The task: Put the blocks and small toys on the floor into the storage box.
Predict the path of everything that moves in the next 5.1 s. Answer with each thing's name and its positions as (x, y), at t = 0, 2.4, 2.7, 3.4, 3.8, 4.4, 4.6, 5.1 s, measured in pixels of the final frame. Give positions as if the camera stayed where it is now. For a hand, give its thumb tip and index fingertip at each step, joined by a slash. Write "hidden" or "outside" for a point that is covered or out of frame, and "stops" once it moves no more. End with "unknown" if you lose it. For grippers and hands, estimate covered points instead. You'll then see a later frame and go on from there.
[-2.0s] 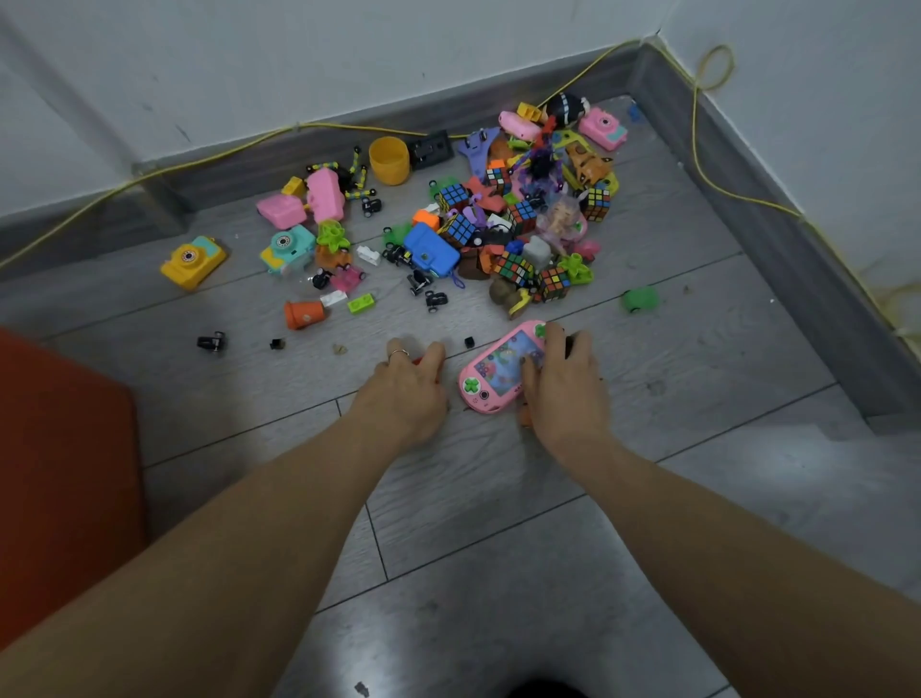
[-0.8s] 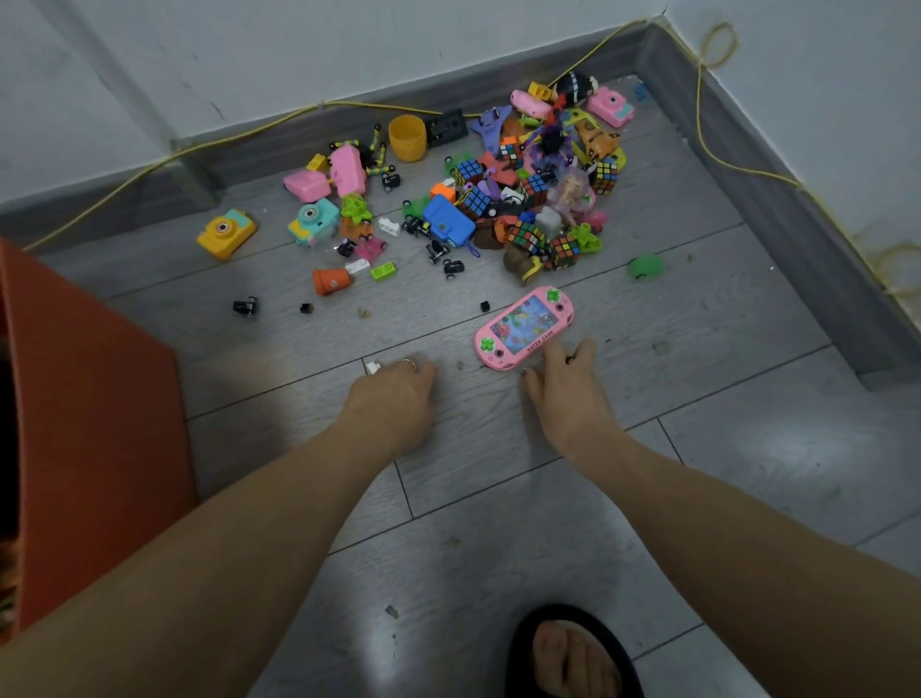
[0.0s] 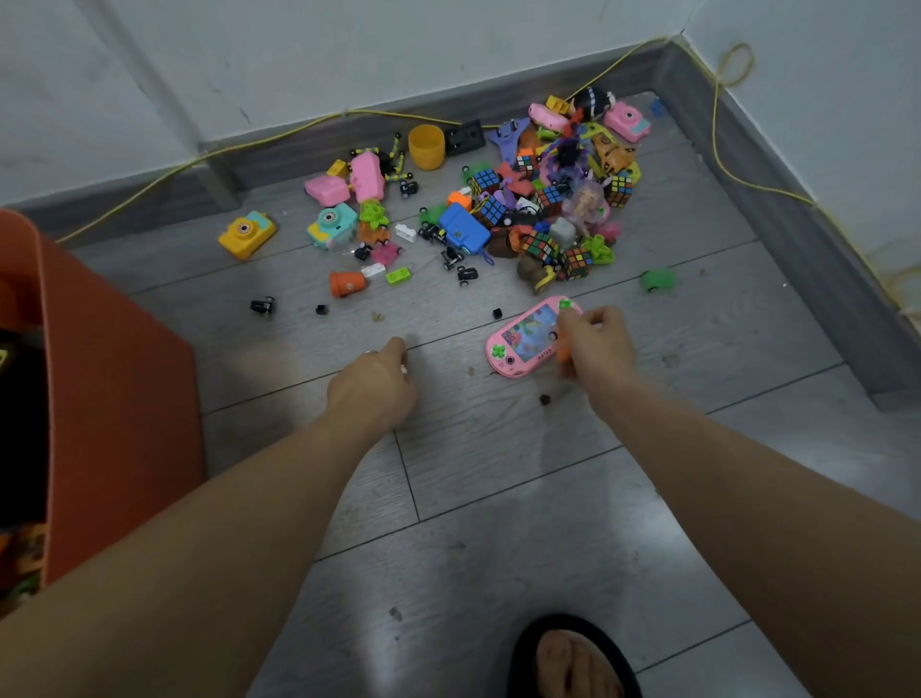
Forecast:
pink handheld game toy: (530, 337) outside stops
blue toy camera: (463, 227) (463, 227) (463, 227) (463, 227) (463, 227) (466, 227) (464, 234) (461, 270)
bunch of puzzle cubes and small toys: (551, 256) (551, 256) (551, 256) (551, 256) (551, 256) (531, 246) (525, 254) (522, 274)
brown and orange toy figure: (505, 242) (505, 242) (505, 242) (505, 242) (505, 242) (505, 242) (497, 248) (492, 268)
right hand: (568, 311)/(578, 324) outside outside/(38, 248) (550, 293)/(568, 261) (604, 255)/(630, 236) (511, 251)/(533, 203) (509, 270)/(528, 224) (506, 286)/(527, 251)

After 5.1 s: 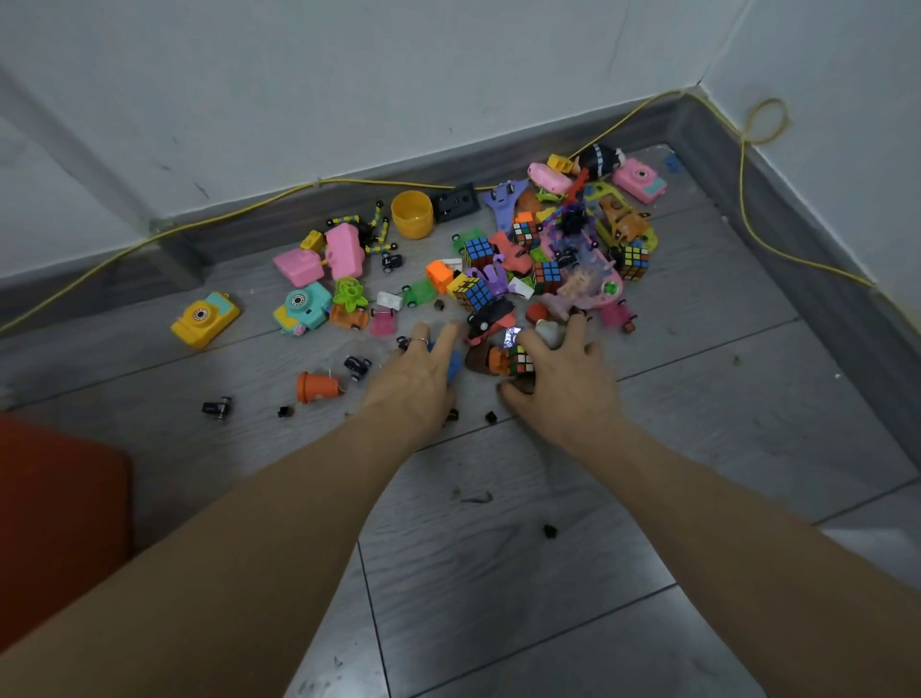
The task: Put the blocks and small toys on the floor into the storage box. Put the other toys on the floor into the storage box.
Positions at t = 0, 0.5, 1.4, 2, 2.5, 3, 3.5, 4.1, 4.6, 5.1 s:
blue toy camera: (450, 360) (433, 414) outside hidden hidden hidden hidden hidden hidden hidden
small orange toy cup: (318, 386) (318, 386) (318, 386) (318, 386) (318, 386) (318, 386) hidden hidden (387, 401) hidden
bunch of puzzle cubes and small toys: (522, 361) (525, 377) outside outside hidden hidden hidden hidden hidden hidden
brown and orange toy figure: (486, 360) (483, 366) (464, 392) (464, 392) (464, 392) (464, 392) (475, 368) (443, 351) (460, 362) (478, 373)
left hand: (442, 386)/(454, 328) (449, 454)/(444, 398) outside outside outside (315, 464)/(286, 365) (399, 403)/(342, 329) (377, 390)/(360, 369) (412, 357)/(422, 324) (413, 365)/(421, 356)
right hand: (503, 382)/(527, 339) (501, 394)/(528, 365) outside outside outside/(52, 396) (463, 414)/(489, 355) (452, 384)/(506, 336) (422, 351)/(445, 310) (438, 375)/(471, 352) (461, 381)/(486, 360)

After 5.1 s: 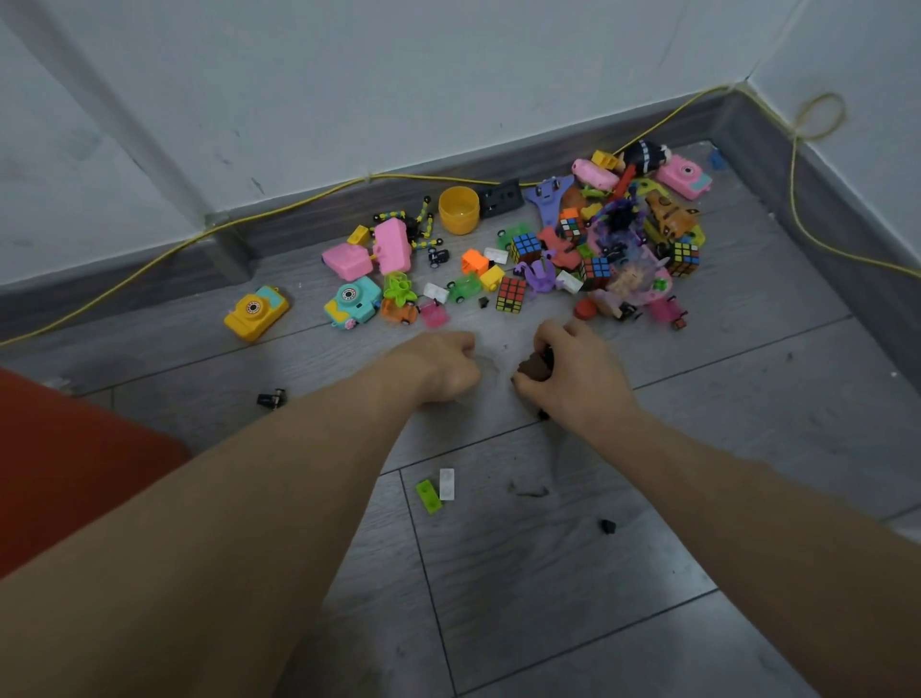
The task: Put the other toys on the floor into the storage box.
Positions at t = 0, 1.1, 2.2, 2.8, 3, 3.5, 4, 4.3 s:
yellow toy camera: (256, 312) (256, 312) (256, 312) (270, 295) (297, 304) hidden hidden hidden
teal toy camera: (353, 302) (353, 302) (353, 302) (353, 302) (366, 302) (388, 341) (379, 370) (343, 349)
brown and orange toy figure: (535, 367) outside hidden hidden hidden hidden hidden hidden
small orange toy car: (399, 311) (399, 311) (399, 311) (399, 311) (394, 313) (424, 333) (429, 368) (429, 368)
small translucent pink toy: (433, 314) (433, 314) (433, 314) (426, 315) (423, 315) (444, 329) (459, 367) (473, 408)
small translucent green toy: (465, 288) (465, 288) (465, 288) (454, 295) (459, 311) (471, 354) (483, 401) (492, 431)
left hand: (467, 359)/(471, 350) outside (305, 427)/(238, 326) (378, 337)/(317, 270) (393, 336)/(354, 273) (383, 370)/(370, 322) (381, 405)/(365, 357) (350, 389)/(327, 327)

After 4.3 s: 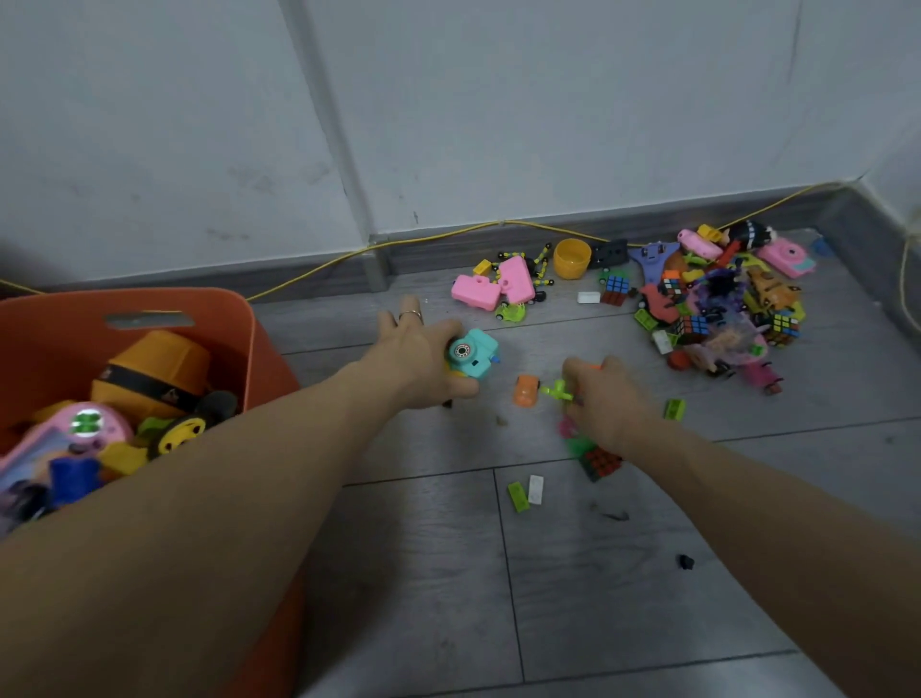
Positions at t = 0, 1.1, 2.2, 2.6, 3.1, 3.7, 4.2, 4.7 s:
teal toy camera: (471, 353) (66, 436) stops
white flat brick: (535, 489) (535, 489) (544, 454) (537, 448) (529, 441) (517, 431) (77, 311) outside
small translucent pink toy: (568, 426) (509, 501) (571, 433) (562, 447) (574, 467) (537, 391) outside hidden
small translucent green toy: (580, 448) (580, 448) (576, 453) (577, 461) (592, 467) (638, 401) (48, 200) (106, 438)
small puzzle cube: (600, 461) (600, 461) (606, 459) (601, 475) (618, 465) (641, 452) (147, 316) (102, 466)
translucent purple toy: (634, 328) (634, 328) (614, 446) (633, 473) (655, 507) (683, 547) stops
left hand: (474, 385)/(460, 334) (166, 429)/(164, 354) (559, 468)/(547, 378) (561, 481)/(567, 420) (562, 462)/(565, 432) (534, 387)/(516, 373) (85, 234)/(49, 251) (53, 343)/(29, 362)
right hand: (567, 404)/(572, 389) (246, 373)/(225, 336) (578, 466)/(596, 389) (585, 477)/(589, 440) (606, 484)/(621, 468) (633, 409)/(646, 438) (52, 221)/(116, 268) (98, 322)/(169, 368)

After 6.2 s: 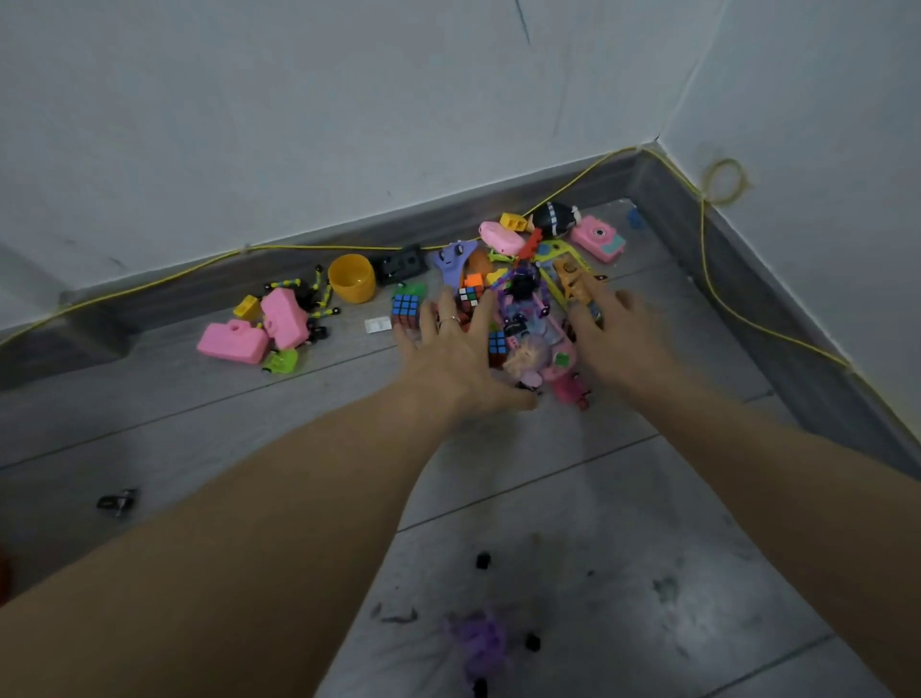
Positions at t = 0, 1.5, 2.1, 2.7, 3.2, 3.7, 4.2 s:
translucent purple toy: (479, 642) (479, 642) (479, 642) (495, 629) (507, 618) hidden hidden
doll with lilac bunny hood: (527, 357) (446, 460) (431, 595) (490, 640) outside outside (395, 581)
small puzzle cube: (495, 345) (406, 450) (383, 607) (443, 675) outside outside (329, 598)
orange-brown toy plane: (574, 279) (579, 393) (555, 503) (546, 517) (627, 548) (604, 531) (517, 523)
yellow handheld game toy: (561, 271) (556, 375) (535, 462) (537, 476) stops
left hand: (540, 396)/(490, 286) (442, 504)/(415, 441) (430, 682)/(404, 614) outside/(493, 686) outside/(526, 649) outside/(517, 667) outside/(363, 613)
right hand: (577, 301)/(580, 273) (514, 458)/(538, 444) (507, 585)/(515, 548) (541, 496)/(549, 462) (604, 518)/(622, 503) (583, 525)/(605, 508) (483, 489)/(514, 485)

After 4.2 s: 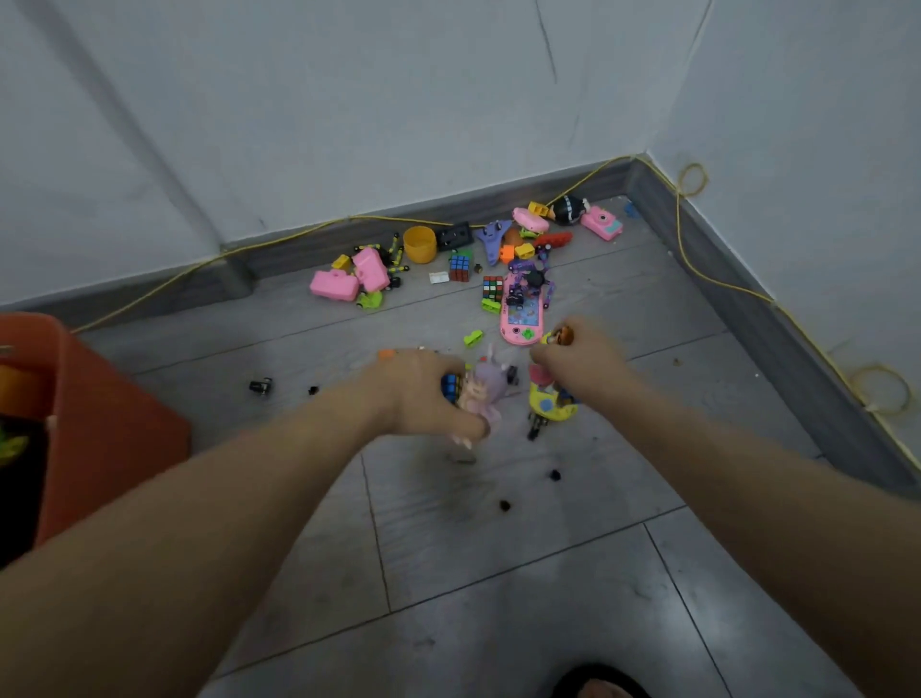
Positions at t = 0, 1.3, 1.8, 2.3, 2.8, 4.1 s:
doll with lilac bunny hood: (481, 393) outside hidden hidden hidden hidden
pink handheld game toy: (522, 312) (522, 312) (522, 312) (522, 312) (518, 324) (402, 358)
purple and black spider spinner: (534, 279) (534, 279) (534, 279) (534, 279) (534, 279) (474, 362)
long red toy: (553, 239) (553, 239) (553, 239) (553, 239) (540, 243) (479, 317)
left hand: (491, 427)/(464, 406) (39, 336)/(38, 296) (451, 370)/(421, 314) (547, 327)/(492, 261) (535, 322)/(502, 275) (424, 370)/(390, 339)
right hand: (531, 350)/(550, 351) (131, 243)/(181, 273) (501, 323)/(521, 297) (524, 262)/(543, 243) (519, 233)/(528, 209) (457, 315)/(479, 315)

